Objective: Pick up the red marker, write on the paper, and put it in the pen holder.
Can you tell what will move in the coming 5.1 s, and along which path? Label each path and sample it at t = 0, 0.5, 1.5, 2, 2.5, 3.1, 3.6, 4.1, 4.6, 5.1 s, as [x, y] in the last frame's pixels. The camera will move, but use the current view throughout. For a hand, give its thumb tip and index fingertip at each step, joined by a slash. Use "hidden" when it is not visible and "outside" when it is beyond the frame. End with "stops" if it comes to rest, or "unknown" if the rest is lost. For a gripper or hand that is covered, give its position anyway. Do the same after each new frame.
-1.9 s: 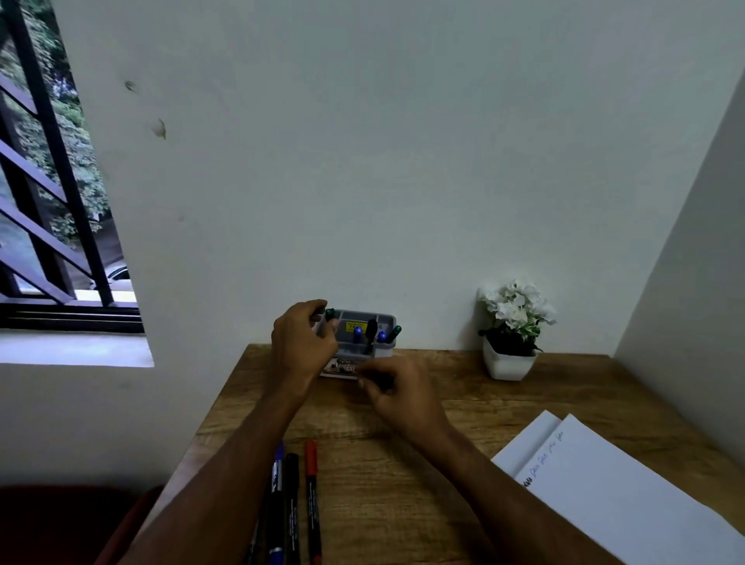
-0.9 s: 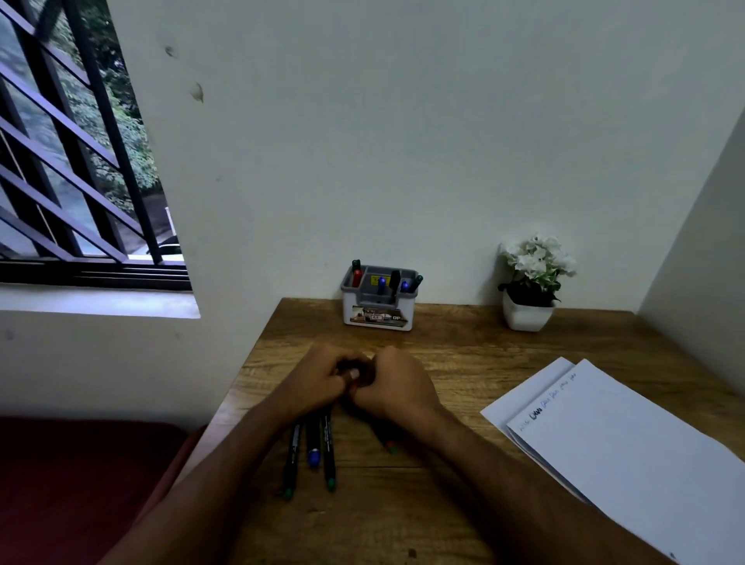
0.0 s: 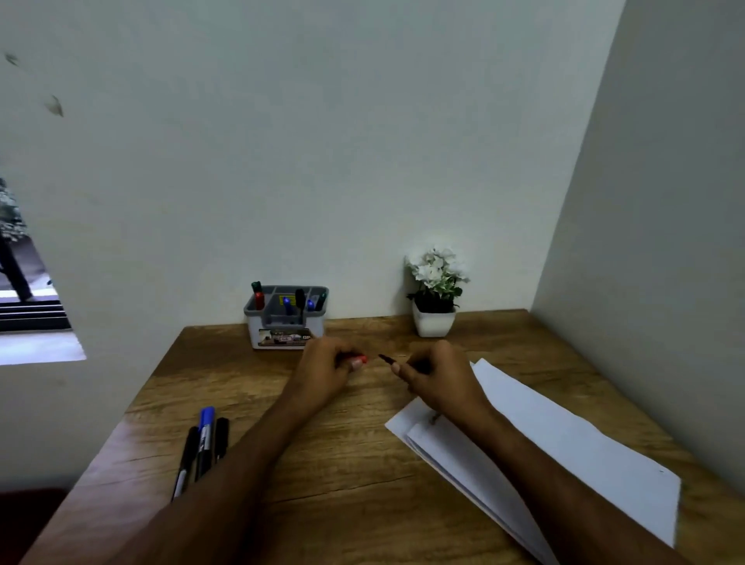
red marker with black barrel: [398, 367] [474, 369] [475, 417] [468, 424] [466, 428] [468, 425] [471, 421] [476, 415] [498, 365] [470, 364]
red marker cap: [359, 361] [386, 373] [369, 380] [369, 380] [369, 380] [369, 380] [369, 380] [369, 380] [377, 380] [383, 379]
left hand: [359, 360]/[368, 348] [391, 375]/[395, 362] [430, 413]/[448, 393] [428, 412]/[447, 393] [428, 412]/[447, 394] [426, 412]/[447, 393] [427, 413]/[446, 393] [425, 412]/[446, 394] [401, 370]/[407, 359] [379, 379]/[385, 369]
right hand: [392, 363]/[407, 383] [476, 353]/[456, 341] [444, 420]/[439, 412] [434, 434]/[437, 425] [428, 437]/[427, 430] [435, 433]/[435, 435] [434, 431]/[438, 425] [441, 426]/[440, 428] [466, 368]/[455, 371] [444, 365]/[439, 363]

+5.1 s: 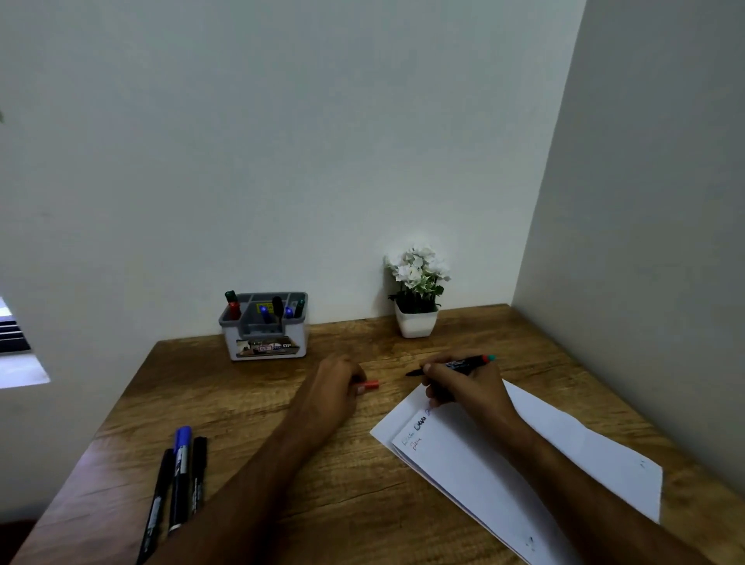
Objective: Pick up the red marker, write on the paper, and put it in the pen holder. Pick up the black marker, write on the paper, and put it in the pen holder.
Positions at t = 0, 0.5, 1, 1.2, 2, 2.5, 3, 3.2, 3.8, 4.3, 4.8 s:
red marker with black barrel: [454, 366] [445, 362] [434, 360] [427, 348] [323, 299] [288, 271] [294, 285] [294, 289] [295, 302] stops
black marker with green end: [197, 486] [197, 486] [197, 486] [197, 486] [197, 486] [197, 486] [197, 486] [197, 486] [197, 486] [199, 495] [248, 425]
red marker cap: [368, 386] [381, 373] [392, 370] [387, 363] [287, 302] [276, 256] [291, 281] [292, 285] [293, 296] stops
black marker cap: [199, 451] [199, 451] [199, 451] [199, 451] hidden hidden hidden hidden hidden [195, 450] [225, 415]
left hand: [364, 385]/[370, 374] [373, 376]/[383, 364] [383, 373]/[397, 367] [377, 363]/[394, 350] [286, 306]/[293, 289] [278, 264]/[276, 247] [291, 283]/[294, 266] [293, 286]/[293, 269] [229, 387]/[248, 371] [187, 441]/[220, 422] [227, 419]/[246, 408]
right hand: [428, 368]/[423, 367] [421, 362]/[415, 360] [405, 362]/[413, 364] [398, 350]/[406, 356] [331, 297]/[332, 292] [288, 278]/[287, 266] [297, 293]/[299, 300] [294, 294]/[295, 289] [265, 387]/[256, 384] [192, 477]/[208, 465] [248, 430]/[254, 412]

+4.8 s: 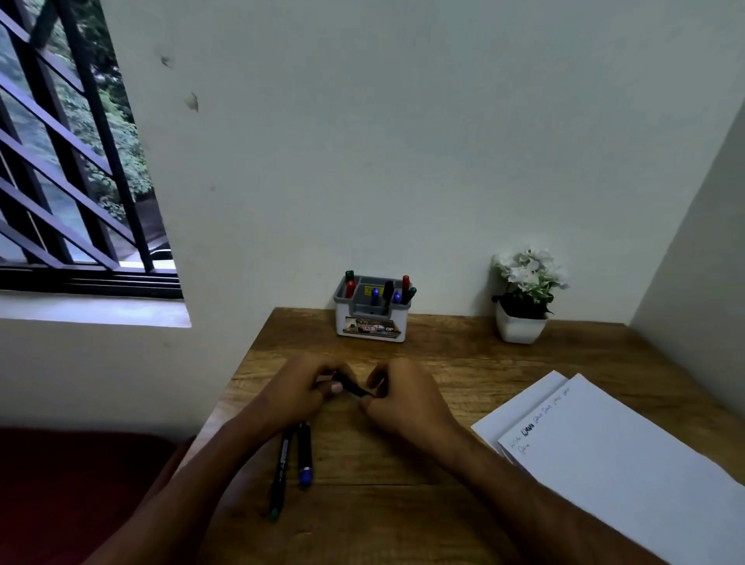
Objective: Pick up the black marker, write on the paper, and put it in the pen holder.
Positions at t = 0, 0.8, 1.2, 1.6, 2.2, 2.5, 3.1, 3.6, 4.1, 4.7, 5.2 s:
black marker with green end: [363, 394] [476, 375] [500, 378] [542, 393] [593, 374] [592, 425] [583, 429] [586, 430] [586, 428] [587, 423] [604, 396]
black marker cap: [343, 381] [446, 357] [454, 352] [459, 373] [457, 380] [456, 384] [456, 384] [456, 384] [456, 384] [456, 384] [470, 387]
left hand: [341, 385]/[359, 379] [447, 364]/[465, 358] [457, 360]/[471, 355] [461, 379]/[469, 370] [508, 402]/[523, 387] [514, 431]/[534, 410] [514, 430]/[536, 410] [513, 433]/[535, 411] [512, 432]/[534, 412] [513, 432]/[534, 411] [493, 385]/[504, 371]
right hand: [361, 398]/[365, 384] [455, 369]/[462, 395] [478, 367]/[502, 402] [528, 373]/[520, 347] [573, 389]/[564, 382] [558, 426]/[560, 427] [545, 442]/[540, 430] [546, 440]/[540, 434] [546, 440]/[543, 432] [549, 435]/[546, 429] [567, 389]/[555, 391]

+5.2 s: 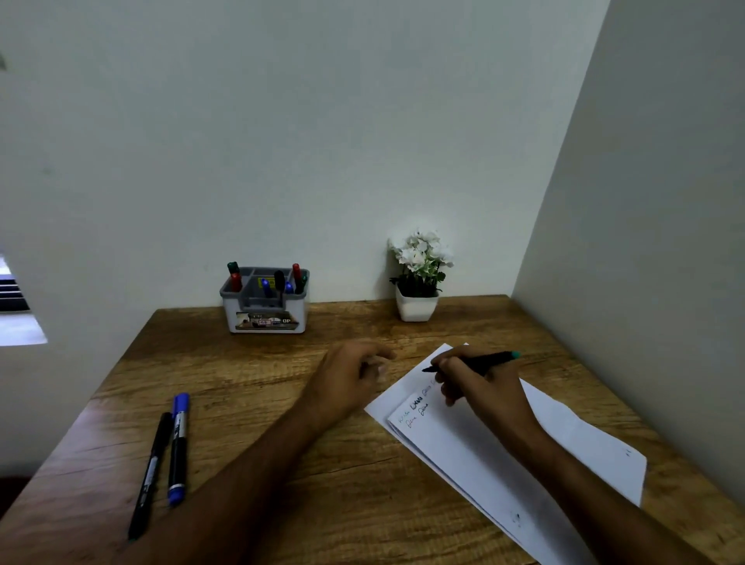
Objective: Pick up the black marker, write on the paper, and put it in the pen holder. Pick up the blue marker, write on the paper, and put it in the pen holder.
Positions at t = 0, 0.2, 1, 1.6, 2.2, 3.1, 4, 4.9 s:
black marker with green end: [474, 362] [462, 359] [444, 358] [428, 354] [305, 318] [250, 275] [260, 288] [260, 288]
thick blue marker: [178, 450] [178, 450] [178, 450] [178, 450] [178, 450] [178, 450] [178, 450] [188, 419]
black marker cap: [364, 369] [359, 367] [373, 354] [377, 355] [299, 287] [247, 269] [259, 284] [259, 284]
left hand: [384, 364]/[395, 350] [361, 364]/[362, 347] [388, 364]/[396, 351] [380, 366]/[400, 355] [300, 302]/[288, 274] [238, 280]/[247, 265] [232, 353]/[244, 336] [192, 402]/[212, 386]
right hand: [445, 360]/[435, 364] [438, 358]/[431, 356] [428, 353]/[420, 350] [399, 350]/[402, 360] [309, 318]/[303, 304] [260, 274]/[246, 258] [242, 356]/[233, 340] [187, 423]/[209, 426]

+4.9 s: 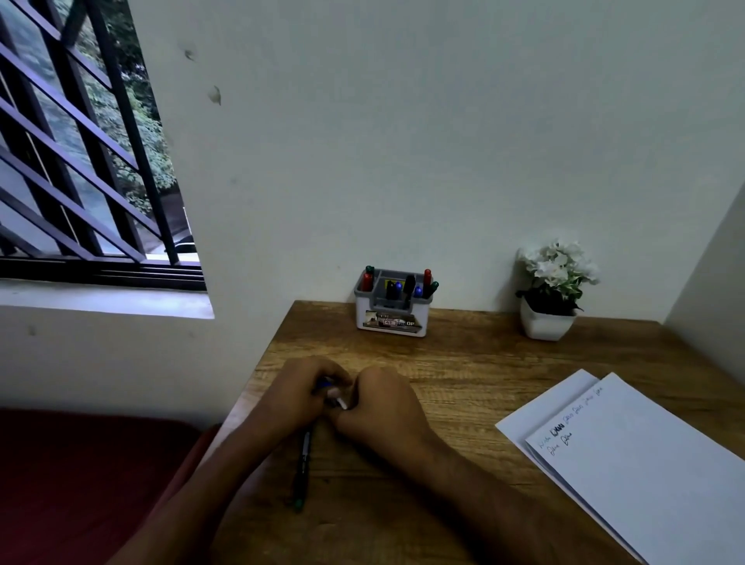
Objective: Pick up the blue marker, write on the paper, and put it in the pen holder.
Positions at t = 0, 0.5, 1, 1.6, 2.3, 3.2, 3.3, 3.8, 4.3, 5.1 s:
thick blue marker: [342, 403] [424, 378] [512, 389] [596, 408] [685, 400] [645, 425] [643, 424] [648, 425] stops
blue marker cap: [326, 384] [387, 363] [463, 374] [468, 388] stops
left hand: [335, 388]/[352, 375] [397, 370]/[408, 361] [457, 378]/[477, 372] [477, 401]/[483, 382] [555, 419]/[571, 398] [542, 432]/[561, 408] stops
right hand: [336, 405]/[355, 412] [404, 379]/[403, 379] [470, 381]/[478, 410] [557, 379]/[549, 354] [615, 397]/[612, 396] [583, 431]/[582, 427] [580, 430]/[579, 425] [580, 426]/[586, 428] [580, 426]/[586, 425] [586, 424]/[594, 428]

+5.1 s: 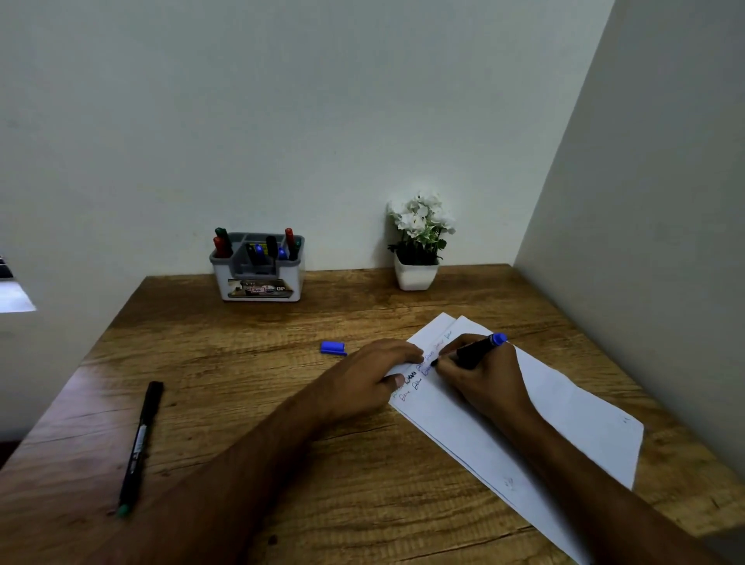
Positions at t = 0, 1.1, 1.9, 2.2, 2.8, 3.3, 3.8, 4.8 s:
thick blue marker: [471, 351] [433, 325] [431, 316] [421, 314] [332, 289] [228, 234] [228, 232] [234, 238]
blue marker cap: [333, 347] [334, 349] [379, 325] [370, 320] [308, 267] [220, 218] [221, 219] [227, 232]
left hand: [399, 377]/[419, 353] [336, 351]/[341, 339] [367, 326]/[379, 309] [365, 324]/[372, 305] [317, 284]/[314, 255] [221, 233]/[220, 213] [218, 230]/[219, 214] [230, 245]/[232, 224]
right hand: [438, 362]/[444, 365] [407, 327]/[405, 327] [405, 318]/[403, 319] [396, 315]/[392, 316] [344, 304]/[337, 286] [241, 235]/[232, 219] [232, 230]/[228, 221] [242, 243]/[238, 242]

